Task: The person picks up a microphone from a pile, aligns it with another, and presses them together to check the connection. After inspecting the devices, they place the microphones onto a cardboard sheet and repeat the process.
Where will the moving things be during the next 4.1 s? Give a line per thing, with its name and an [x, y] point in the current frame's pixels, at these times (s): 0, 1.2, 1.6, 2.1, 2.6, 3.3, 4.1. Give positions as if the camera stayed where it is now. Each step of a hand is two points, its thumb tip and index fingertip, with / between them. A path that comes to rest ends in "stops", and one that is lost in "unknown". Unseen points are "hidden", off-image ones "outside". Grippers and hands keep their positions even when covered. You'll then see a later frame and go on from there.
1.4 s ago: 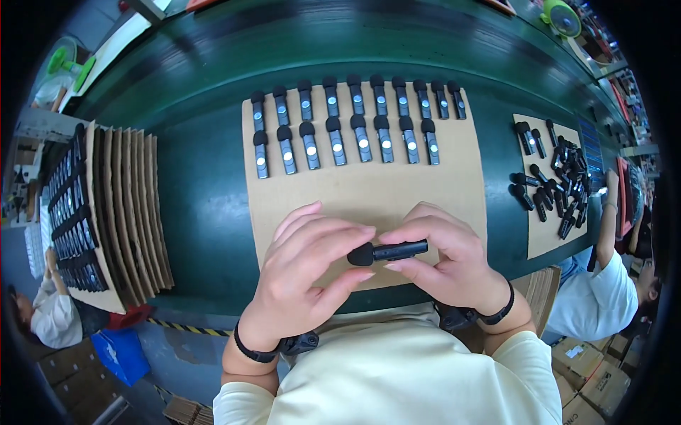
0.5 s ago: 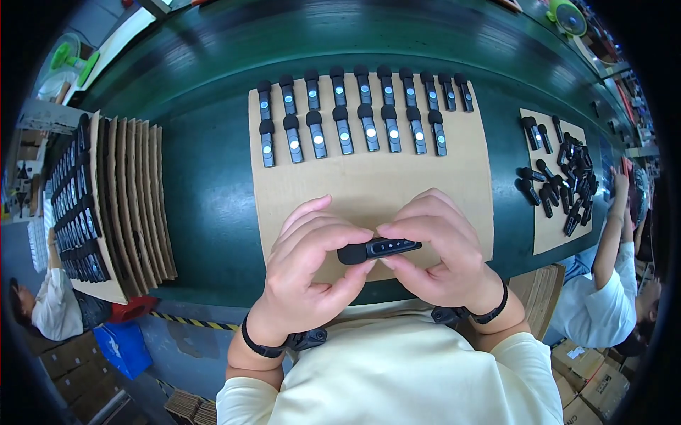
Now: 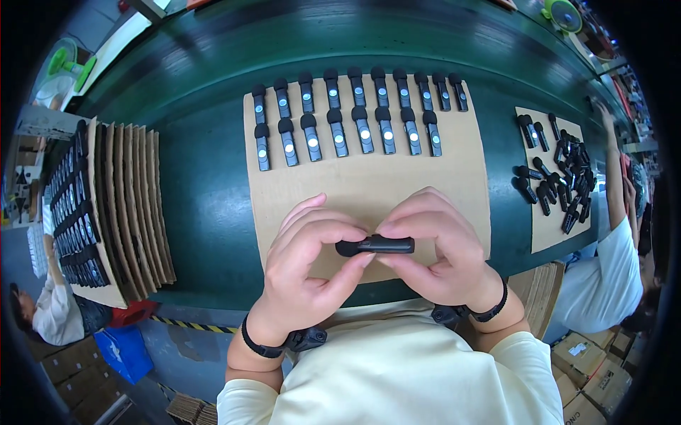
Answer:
black clip-on microphone: [376, 245] [422, 148] [431, 141] stops
black clip-on microphone: [525, 132] [525, 132] [525, 132] [506, 135] [500, 133] [491, 151] [362, 218]
left hand: [362, 256]/[360, 235] [256, 221]/[252, 218] [261, 216]/[261, 215] [266, 204]/[263, 200] [264, 199]/[266, 195] [292, 209]/[293, 201] [336, 239]/[329, 226]
right hand: [386, 253]/[385, 234] [439, 178]/[433, 163] [451, 172]/[449, 152] [505, 145]/[516, 139] [496, 143]/[504, 138] [474, 166]/[480, 153] [348, 243]/[349, 225]

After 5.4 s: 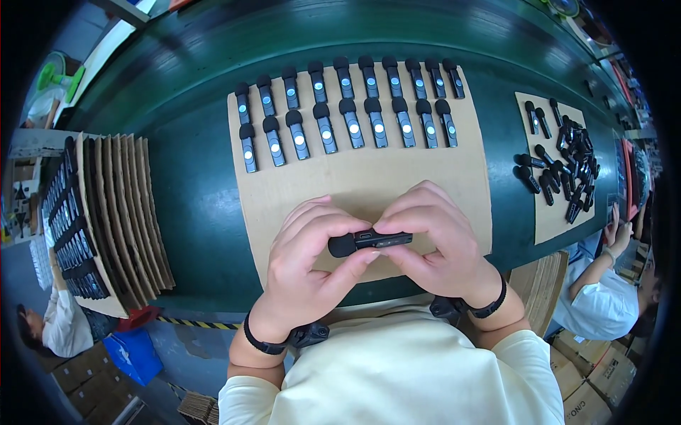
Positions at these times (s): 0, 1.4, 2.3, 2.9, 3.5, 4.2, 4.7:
black clip-on microphone: [369, 241] [371, 247] [471, 123] [467, 115] stops
black clip-on microphone: [532, 117] [532, 117] [532, 117] [532, 117] [526, 117] [378, 240] [356, 259]
left hand: [369, 250]/[362, 226] [354, 258]/[348, 223] [235, 215]/[230, 201] [226, 213]/[225, 204] [230, 211]/[228, 202] [338, 260]/[331, 227] [356, 272]/[341, 238]
right hand: [380, 248]/[383, 226] [385, 256]/[387, 227] [462, 145]/[470, 130] [458, 136]/[471, 124] [524, 124]/[535, 121] [393, 251]/[389, 230] [383, 257]/[384, 237]

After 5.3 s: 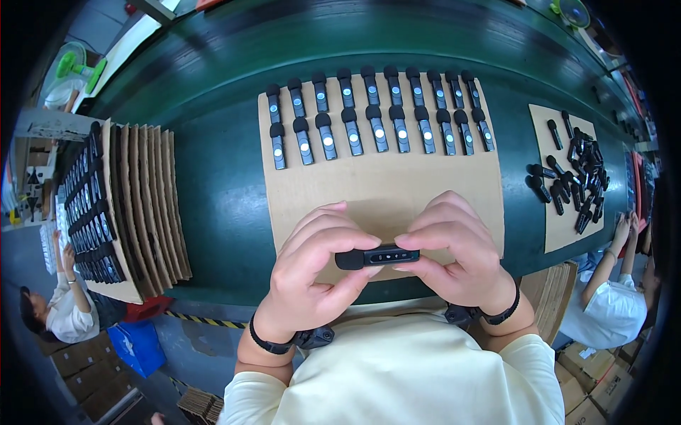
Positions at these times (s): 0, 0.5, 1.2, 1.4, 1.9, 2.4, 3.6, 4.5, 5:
black clip-on microphone: [378, 256] [381, 258] [290, 207] [292, 208] [283, 193] stops
black clip-on microphone: [555, 134] [555, 134] [555, 134] [555, 134] [555, 134] [546, 131] [416, 214] [420, 224] [355, 192]
left hand: [375, 265]/[374, 240] [372, 261]/[376, 240] [288, 228]/[290, 206] [295, 235]/[295, 211] [286, 227]/[280, 200] [259, 233]/[252, 210] [394, 243]/[395, 213] [389, 246]/[403, 220] [343, 221]/[356, 199]
right hand: [402, 261]/[400, 241] [396, 258]/[393, 249] [442, 243]/[441, 234] [441, 244]/[439, 236] [468, 210]/[467, 200] [550, 143]/[555, 137] [417, 247]/[428, 214] [410, 257]/[410, 227] [431, 250]/[422, 225]

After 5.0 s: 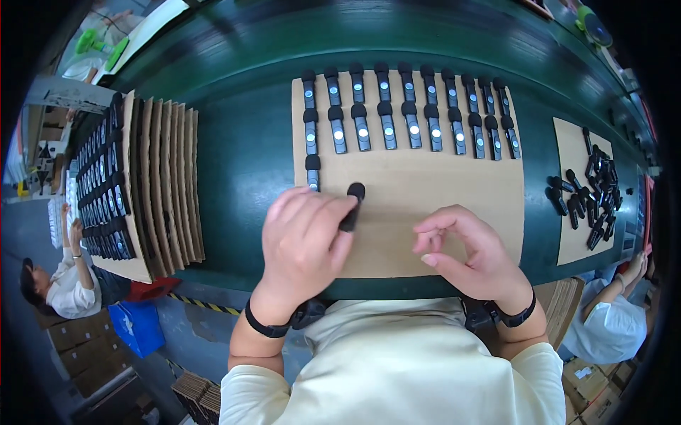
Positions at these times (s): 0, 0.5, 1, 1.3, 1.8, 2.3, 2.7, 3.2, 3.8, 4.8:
black clip-on microphone: [351, 206] [352, 187] [327, 191] [318, 193] stops
black clip-on microphone: [575, 180] [575, 180] [575, 180] [575, 180] [569, 174] [453, 243] [387, 302] [373, 306] [376, 275] [349, 208]
left hand: [343, 226]/[356, 208] [341, 215]/[351, 191] [325, 221]/[328, 194] [302, 232]/[300, 209] [288, 234]/[285, 216] [329, 261]/[328, 234] [373, 291]/[369, 260] [369, 282]/[371, 260] [376, 266]/[373, 247] [309, 224]/[280, 178]
right hand: [427, 261]/[419, 238] [439, 251]/[433, 232] [429, 257]/[422, 242] [519, 196]/[520, 186] [569, 179]/[572, 170] [446, 242]/[443, 214] [394, 285]/[385, 264] [389, 282]/[389, 265] [395, 263]/[392, 249] [374, 236]/[363, 222]

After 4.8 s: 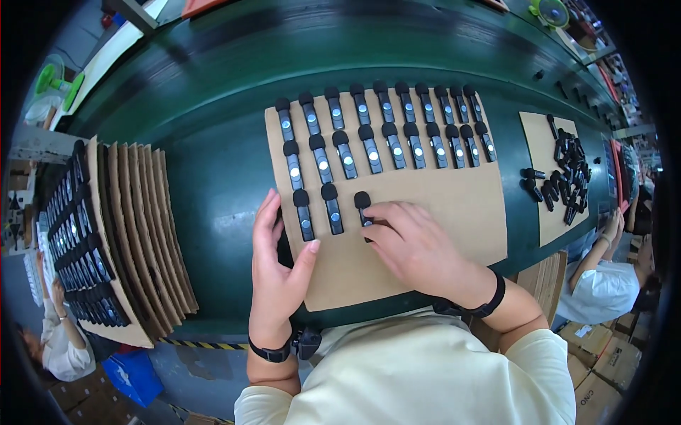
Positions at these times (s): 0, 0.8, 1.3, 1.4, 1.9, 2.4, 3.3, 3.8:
black clip-on microphone: [366, 216] [359, 198] stops
black clip-on microphone: [553, 126] [553, 126] [539, 122] [523, 114] [456, 257] [450, 265] [384, 210] [381, 191]
left hand: [313, 242]/[277, 196] [294, 235]/[268, 199] [263, 232]/[251, 209] [258, 238]/[246, 214] [405, 269]/[409, 237] [410, 272]/[414, 252] [327, 253]/[315, 225] [318, 235]/[289, 193]
right hand: [380, 244]/[370, 230] [511, 158]/[513, 137] [537, 130]/[541, 121] [525, 127]/[527, 116] [434, 267]/[437, 239] [429, 274]/[435, 243] [396, 237]/[388, 221] [391, 225]/[385, 210]

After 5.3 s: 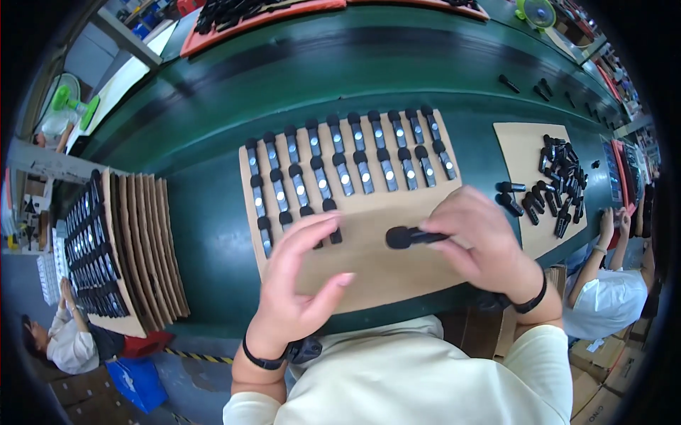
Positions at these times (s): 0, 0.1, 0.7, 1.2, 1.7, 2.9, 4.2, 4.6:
black clip-on microphone: [417, 236] [386, 256] [355, 272] [355, 269] [348, 252] [351, 214] stops
black clip-on microphone: [509, 83] [509, 83] [509, 83] [509, 83] [509, 83] [509, 83] [327, 252] [336, 265]
black clip-on microphone: [541, 92] [541, 92] [541, 92] [541, 92] [541, 92] [541, 92] [462, 80] [439, 238]
left hand: [338, 267]/[324, 222] [365, 280]/[360, 235] [353, 277]/[349, 257] [354, 275]/[350, 254] [336, 269]/[329, 249] [272, 254]/[258, 230] [321, 270]/[316, 250] [340, 277]/[332, 253]
right hand: [432, 235]/[428, 214] [407, 260]/[401, 239] [372, 272]/[369, 251] [370, 271]/[369, 253] [364, 260]/[362, 243] [471, 147]/[469, 127] [468, 92]/[467, 83] [457, 239]/[448, 213]

